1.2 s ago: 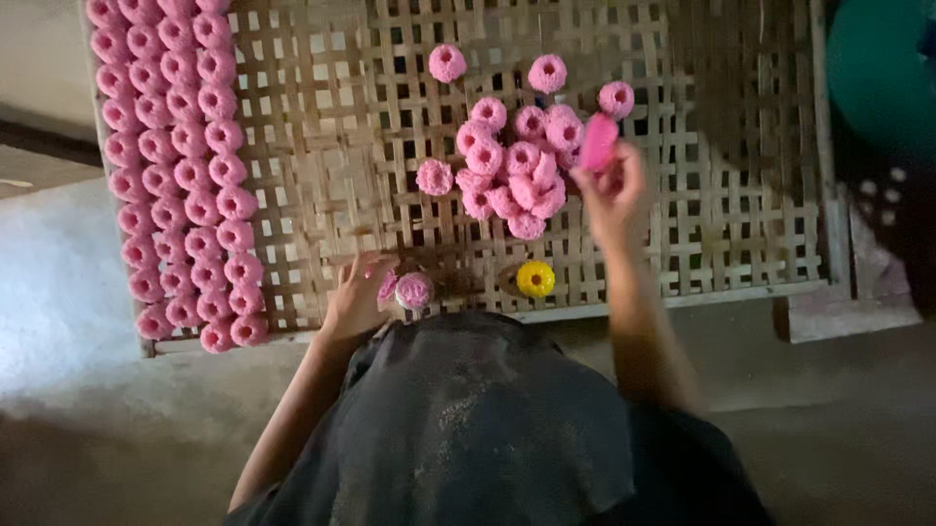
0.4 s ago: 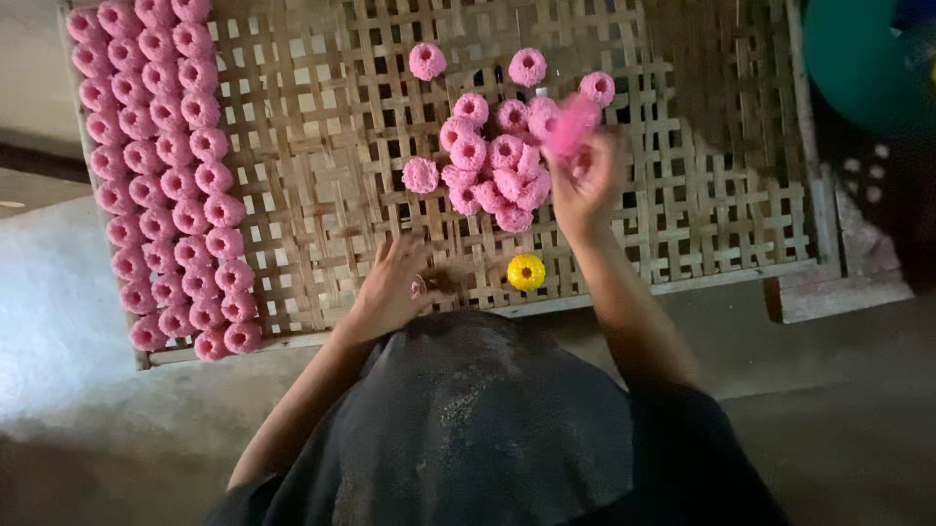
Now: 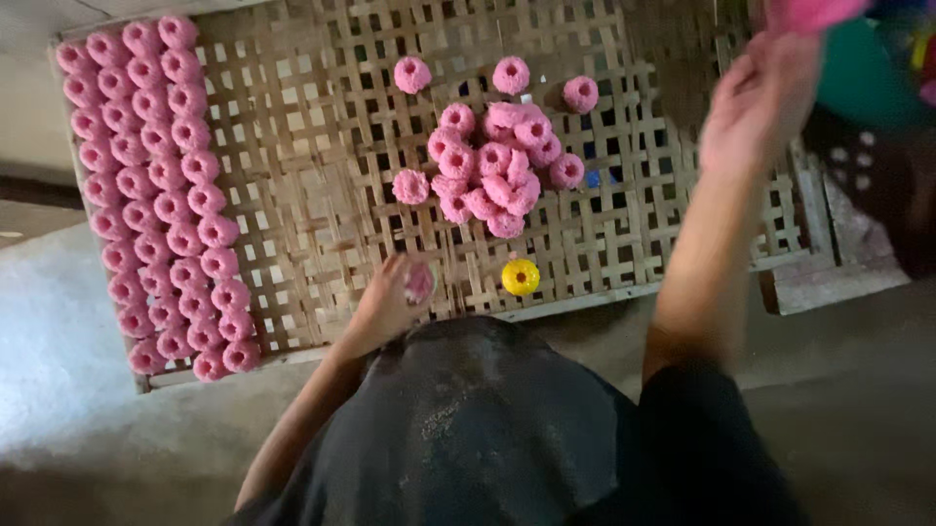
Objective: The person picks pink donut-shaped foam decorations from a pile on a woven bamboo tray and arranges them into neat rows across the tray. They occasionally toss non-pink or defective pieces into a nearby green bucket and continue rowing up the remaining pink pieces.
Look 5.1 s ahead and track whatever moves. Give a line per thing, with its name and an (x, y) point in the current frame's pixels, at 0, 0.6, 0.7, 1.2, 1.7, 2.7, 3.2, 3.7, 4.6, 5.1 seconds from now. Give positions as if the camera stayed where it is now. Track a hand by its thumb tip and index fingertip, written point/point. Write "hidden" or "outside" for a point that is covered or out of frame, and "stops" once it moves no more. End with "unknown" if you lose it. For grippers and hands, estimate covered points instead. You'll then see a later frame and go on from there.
yellow plastic mold: (519, 276) (522, 282) (522, 281) (434, 195) (444, 127) (503, 129) (488, 127) (501, 142) hidden hidden
mint green plastic mold: (418, 281) (563, 158) (536, 164) (579, 137) (561, 127) (589, 57) (589, 57) (582, 110) hidden hidden
pink foam ring: (411, 186) (411, 186) (411, 186) (411, 186) (411, 186) (411, 186) (411, 186) (412, 179) (414, 164) (326, 113)
left hand: (428, 298)/(418, 250) (521, 298)/(534, 253) (508, 305)/(532, 276) (461, 211)/(437, 189) (455, 150)/(439, 111) (496, 138)/(512, 119) (489, 126)/(493, 105) (520, 169)/(495, 113) (409, 163)/(393, 141) (313, 102)/(300, 91)
right hand: (779, 46)/(763, 18) (542, 183)/(582, 166) (520, 184)/(549, 163) (547, 173)/(580, 149) (541, 156)/(565, 150) (521, 148)/(529, 123) (522, 127)/(521, 125) (575, 117)/(573, 84) outside (385, 46)/(393, 25)

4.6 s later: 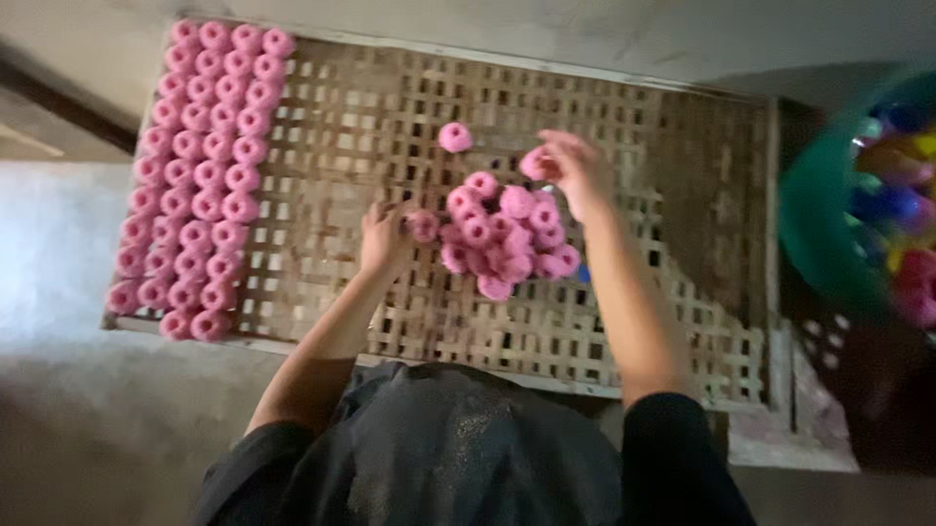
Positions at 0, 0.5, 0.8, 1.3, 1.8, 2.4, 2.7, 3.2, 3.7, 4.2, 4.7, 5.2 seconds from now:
pink foam ring: (423, 225) (359, 157) (334, 104) (328, 70) (319, 61) (291, 37) stops
pink foam ring: (455, 137) (447, 140) (419, 123) (366, 81) (333, 52) (319, 40) stops
pink foam ring: (535, 164) (535, 164) (535, 164) (535, 164) (535, 164) (531, 185) (504, 153) (340, 80) (324, 73) (315, 67) stops
pink foam ring: (588, 204) (588, 204) (588, 204) (588, 204) (588, 204) (588, 204) (588, 204) (588, 204) (588, 204) (589, 210) (429, 140) (327, 98)
pink foam ring: (481, 186) (481, 186) (481, 186) (481, 186) (481, 186) (479, 201) (469, 157) (306, 71) (307, 76) (285, 63) stops
pink foam ring: (462, 202) (462, 202) (462, 202) (462, 202) (462, 202) (462, 202) (462, 202) (462, 202) (462, 202) (456, 211) (325, 124) (287, 90)
left hand: (413, 225)/(406, 203) (353, 150)/(346, 138) (317, 94)/(324, 84) (319, 63)/(316, 47) (313, 57)/(308, 50) (471, 203)/(480, 186) (459, 163)/(461, 150) (311, 78)/(305, 70) (309, 79)/(301, 79) (454, 220)/(462, 195) (339, 136)/(328, 118) (297, 103)/(292, 92)
right hand: (557, 137)/(548, 129) (429, 127)/(442, 114) (406, 114)/(418, 101) (362, 75)/(376, 64) (334, 43)/(346, 37) (536, 199)/(551, 183) (513, 163)/(525, 148) (355, 82)/(364, 72) (343, 81)/(358, 78) (588, 213)/(608, 203) (440, 145)/(443, 129) (336, 90)/(349, 91)

